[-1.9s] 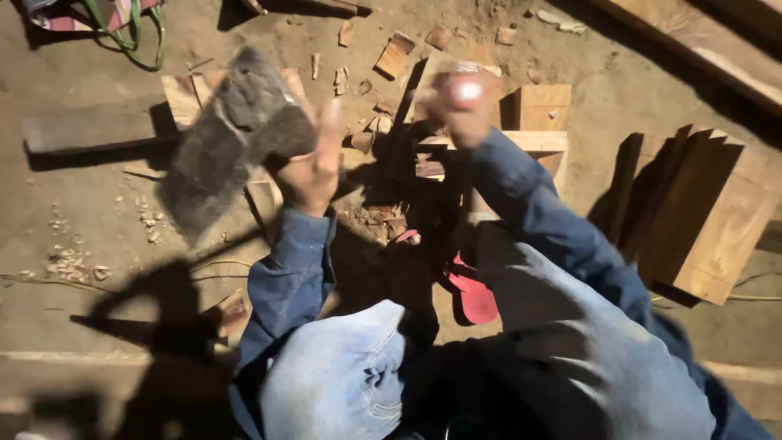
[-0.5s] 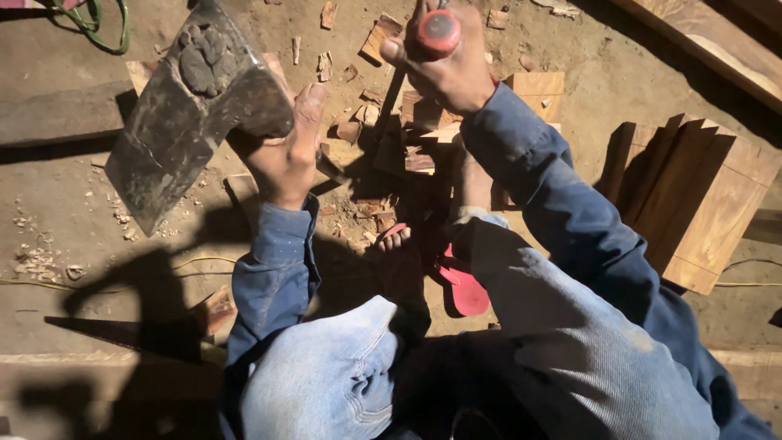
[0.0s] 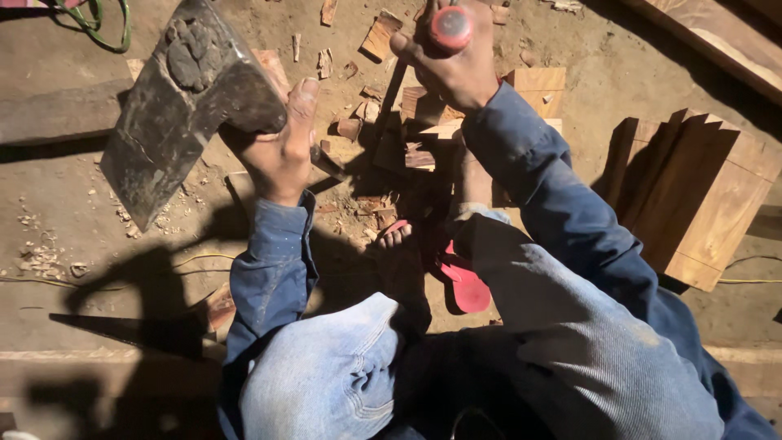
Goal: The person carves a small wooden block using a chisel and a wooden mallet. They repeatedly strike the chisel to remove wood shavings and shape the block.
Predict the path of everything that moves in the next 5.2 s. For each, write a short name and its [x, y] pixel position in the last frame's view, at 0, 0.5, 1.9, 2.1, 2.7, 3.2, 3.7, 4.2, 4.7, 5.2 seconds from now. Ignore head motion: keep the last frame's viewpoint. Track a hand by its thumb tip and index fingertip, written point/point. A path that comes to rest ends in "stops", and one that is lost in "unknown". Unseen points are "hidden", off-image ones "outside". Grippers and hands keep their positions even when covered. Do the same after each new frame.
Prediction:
steel-headed adze with wooden handle: [195, 112] [189, 110] [376, 101] [330, 51] [308, 103] [241, 107] [239, 105] [242, 99] [245, 100] [229, 88]
red-handled chisel: [448, 31] [446, 61] hidden [424, 102] [484, 87] [533, 76] [521, 93] [484, 90] [485, 44] [456, 20]
small notched wooden block: [462, 131] [462, 131] [462, 131] [462, 131] [462, 131] [475, 108] [471, 95] [463, 129] [449, 128] [449, 128]
left hand: [307, 93]/[269, 77] [328, 90]/[317, 78] [379, 113]/[377, 86] [397, 103]/[392, 94] [378, 125]/[367, 99] [346, 96]/[339, 80] [345, 101]/[342, 81] [350, 96]/[341, 76] [350, 98]/[349, 80] [345, 95]/[345, 93]
right hand: [399, 40]/[431, 41] [397, 71]/[423, 71] [407, 104]/[402, 75] [399, 121]/[406, 72] [367, 82]/[362, 52] [464, 118]/[475, 101] [467, 123]/[461, 69] [465, 123]/[458, 107] [455, 68]/[478, 44] [412, 37]/[429, 6]

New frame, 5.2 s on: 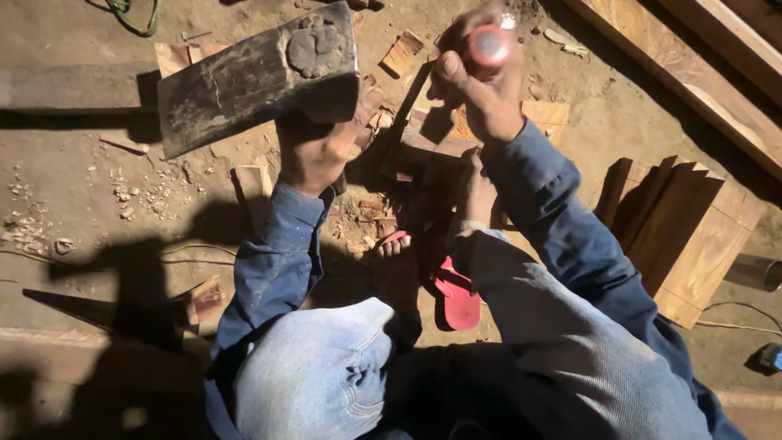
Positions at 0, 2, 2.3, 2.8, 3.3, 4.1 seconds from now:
steel-headed adze with wooden handle: [266, 83] [381, 125] [310, 102] [237, 106] stops
red-handled chisel: [486, 50] hidden [391, 214] [495, 65] [483, 67] [448, 59]
left hand: [374, 104]/[374, 103] [367, 154]/[353, 132] [378, 145]/[382, 126] [345, 114]/[347, 110] [358, 114]/[345, 137] [353, 122]/[358, 101]
right hand: [445, 60]/[463, 34] [390, 131]/[403, 114] [377, 228]/[385, 215] [450, 53]/[468, 65] [438, 64]/[453, 73] [408, 58]/[431, 58]

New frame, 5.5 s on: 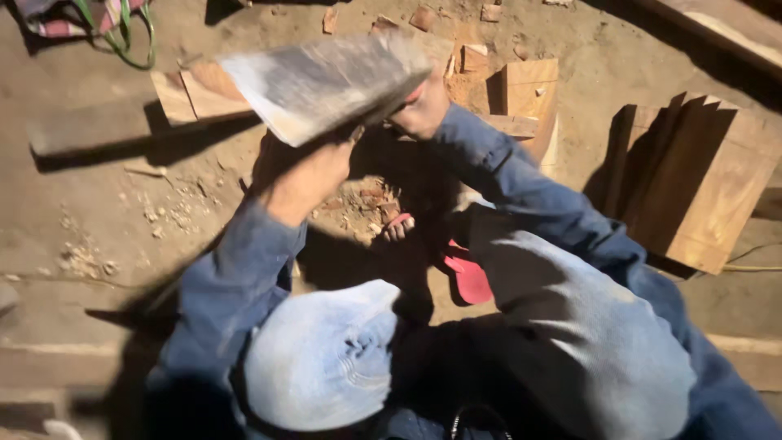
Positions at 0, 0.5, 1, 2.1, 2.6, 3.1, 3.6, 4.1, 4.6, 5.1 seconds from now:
steel-headed adze with wooden handle: [328, 92] [232, 101] [290, 102] [235, 123] [233, 95] [249, 111] [303, 63] [310, 64] [337, 96] [261, 135]
red-handled chisel: [414, 93] [396, 89] [403, 91] [490, 73] [466, 51] [434, 74] [443, 68] [451, 62] [458, 57] [417, 55]
left hand: [346, 113]/[320, 118] [310, 121]/[285, 98] [347, 116]/[331, 106] [331, 108]/[332, 98] [338, 113]/[327, 113] [353, 128]/[346, 103] [400, 111]/[388, 83] [411, 121]/[390, 84] [407, 131]/[400, 106] [377, 116]/[371, 104]
right hand: [372, 104]/[376, 95] [366, 106]/[380, 98] [381, 110]/[387, 79] [440, 80]/[447, 71] [421, 50]/[442, 57] [395, 78]/[414, 71] [381, 96]/[388, 78] [378, 104]/[381, 80] [426, 82]/[420, 64] [405, 83]/[415, 68]

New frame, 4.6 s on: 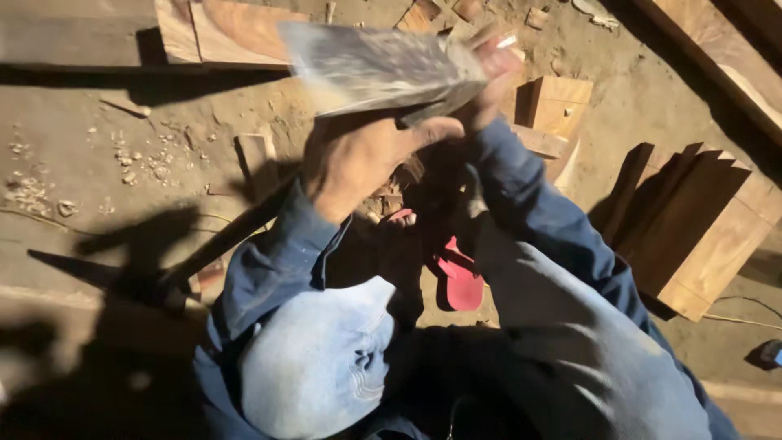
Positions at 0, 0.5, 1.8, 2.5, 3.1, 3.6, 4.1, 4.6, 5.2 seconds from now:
steel-headed adze with wooden handle: [381, 76] [283, 100] [274, 87] [268, 101] [228, 53] [153, 40] [329, 78] [285, 67] [275, 111]
red-handled chisel: [499, 59] [465, 49] [477, 36] [471, 25] [429, 53] [426, 68] [427, 80] [424, 88] [451, 61]
left hand: [452, 132]/[444, 102] [417, 107]/[409, 91] [389, 103]/[395, 91] [373, 92]/[377, 95] [319, 75]/[280, 14] [372, 100]/[338, 64] [374, 100]/[365, 84] [391, 77]/[397, 55] [379, 90]/[385, 65]
right hand: [460, 77]/[456, 57] [446, 75]/[459, 62] [430, 40]/[456, 30] [412, 35]/[441, 34] [386, 68]/[407, 67] [388, 85]/[411, 67] [404, 105]/[402, 76] [415, 90]/[423, 80] [460, 22]/[466, 50]

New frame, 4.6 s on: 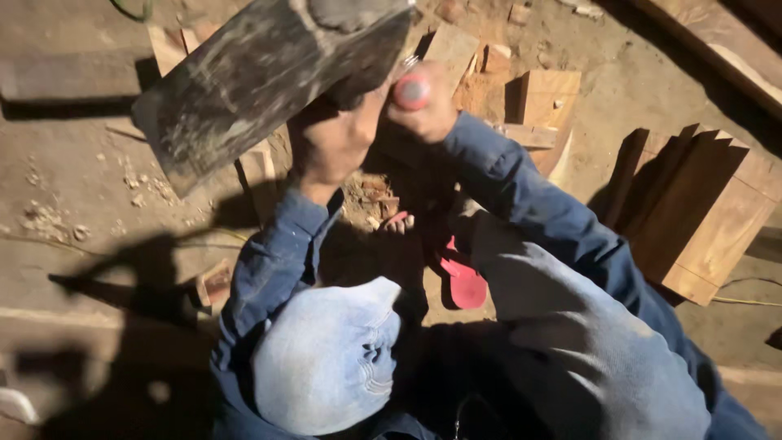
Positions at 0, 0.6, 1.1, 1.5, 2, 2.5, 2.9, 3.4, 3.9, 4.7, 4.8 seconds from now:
steel-headed adze with wooden handle: [271, 83] [269, 126] [278, 121] [258, 118] [257, 122] [85, 70] [343, 55] [341, 76] [247, 113] [230, 115] [230, 116]
red-handled chisel: [413, 92] [435, 64] [461, 33] [469, 24] [435, 34] [435, 48] [438, 67] [424, 87] [461, 4] [494, 30] [477, 33]
left hand: [373, 84]/[376, 63] [366, 97]/[370, 73] [370, 101]/[379, 78] [353, 99]/[362, 75] [356, 101]/[359, 84] [226, 79]/[228, 57] [362, 117]/[352, 104] [355, 110]/[347, 83] [351, 91]/[352, 85] [345, 93]/[349, 82] [344, 97]/[346, 77]
right hand: [404, 95]/[411, 84] [439, 26]/[448, 52] [414, 32]/[422, 49] [416, 20]/[433, 41] [389, 36]/[415, 40] [386, 55]/[413, 56] [405, 87]/[399, 48] [391, 97]/[400, 82] [415, 3]/[425, 23] [448, 22]/[447, 35] [430, 28]/[430, 39]

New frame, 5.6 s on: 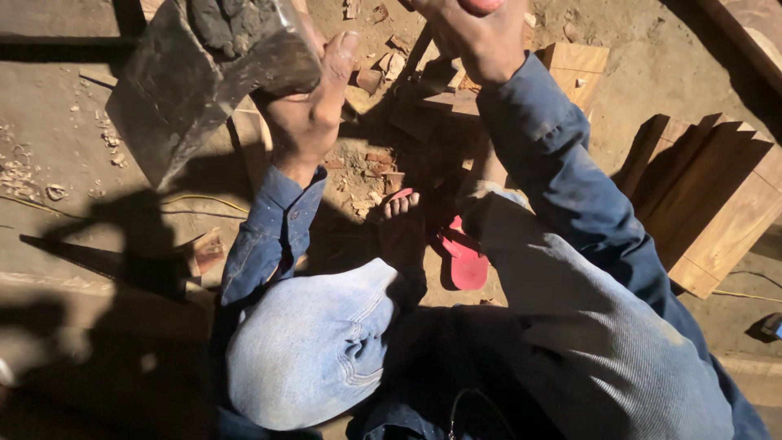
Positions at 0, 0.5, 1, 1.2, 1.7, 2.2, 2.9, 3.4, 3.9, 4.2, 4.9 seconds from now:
steel-headed adze with wooden handle: [210, 73] [205, 77] [128, 48] outside [224, 33] outside outside [299, 23] [247, 54] [230, 59] [234, 64]
red-handled chisel: [481, 5] [485, 9] [464, 18] [459, 21] [438, 34] [431, 41] [432, 47] [489, 26] outside outside outside
left hand: [344, 50]/[338, 60] [337, 43]/[327, 69] [326, 46]/[324, 28] [300, 35]/[284, 13] outside outside [343, 54]/[319, 27] [388, 55]/[384, 29] [360, 51]/[363, 28] [351, 43]/[351, 42] [359, 39]/[359, 17]
right hand: outside/[428, 8] outside/[430, 8] [410, 30]/[437, 28] [408, 34]/[436, 25] [399, 51]/[418, 39] [390, 58]/[416, 48] [399, 72]/[411, 50] [360, 79]/[352, 44] [502, 6]/[493, 10] outside [391, 10]/outside

